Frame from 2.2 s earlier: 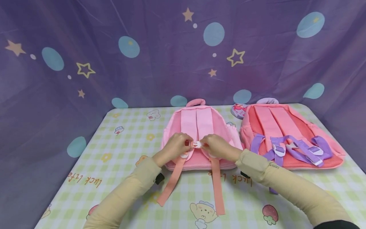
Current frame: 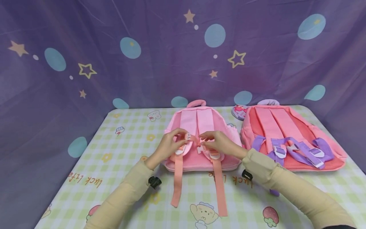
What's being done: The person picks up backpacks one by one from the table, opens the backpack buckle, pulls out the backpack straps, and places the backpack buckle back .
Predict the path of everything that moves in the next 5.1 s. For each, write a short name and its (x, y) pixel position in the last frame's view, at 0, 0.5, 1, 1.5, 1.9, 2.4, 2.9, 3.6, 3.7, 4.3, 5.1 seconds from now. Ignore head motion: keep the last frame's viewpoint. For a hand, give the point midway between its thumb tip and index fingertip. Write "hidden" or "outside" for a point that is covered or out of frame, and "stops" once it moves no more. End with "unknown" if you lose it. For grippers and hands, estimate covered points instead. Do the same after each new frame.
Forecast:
right hand: (196, 141) (191, 139) (191, 139) (189, 138) (191, 139) (189, 138) (189, 138) (191, 138) (190, 138) (191, 139) (193, 140)

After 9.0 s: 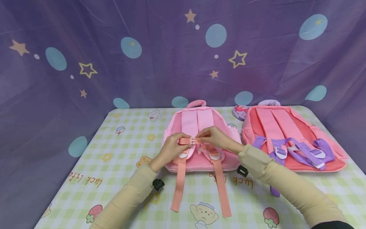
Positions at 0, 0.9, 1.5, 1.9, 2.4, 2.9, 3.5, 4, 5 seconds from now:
left hand: (187, 142) (187, 142) (187, 142) (188, 142) (187, 142) (186, 141) (185, 143) (186, 145) (185, 151)

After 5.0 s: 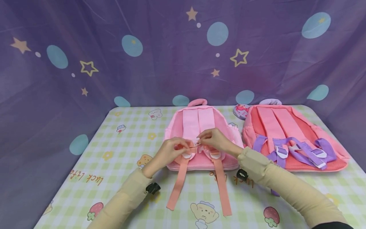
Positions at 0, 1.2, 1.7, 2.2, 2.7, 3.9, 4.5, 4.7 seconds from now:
left hand: (186, 150) (188, 158) (182, 154) (184, 151) (191, 159) (190, 141) stops

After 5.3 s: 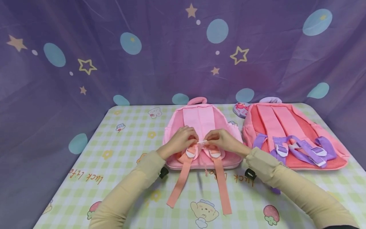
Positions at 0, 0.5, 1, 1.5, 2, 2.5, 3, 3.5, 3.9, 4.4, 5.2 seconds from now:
white plastic buckle: (202, 143) (204, 147) (205, 148) (206, 147) (206, 147) (206, 150) (206, 151) (206, 152) (206, 153) stops
left hand: (194, 140) (192, 141) (193, 142) (197, 147) (196, 145) (194, 141) (193, 139) (190, 137) stops
right hand: (201, 142) (202, 146) (204, 147) (205, 146) (204, 147) (204, 149) (205, 150) (205, 150) (205, 151) (204, 154) (202, 155)

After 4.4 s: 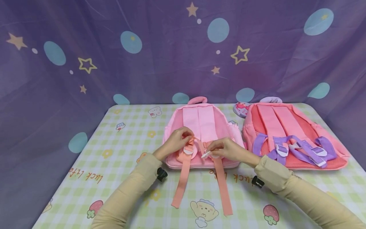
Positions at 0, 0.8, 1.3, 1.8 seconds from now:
white plastic buckle: (206, 155) (205, 155) (206, 155) (208, 168)
right hand: (204, 153) (203, 154) (204, 154) (212, 151)

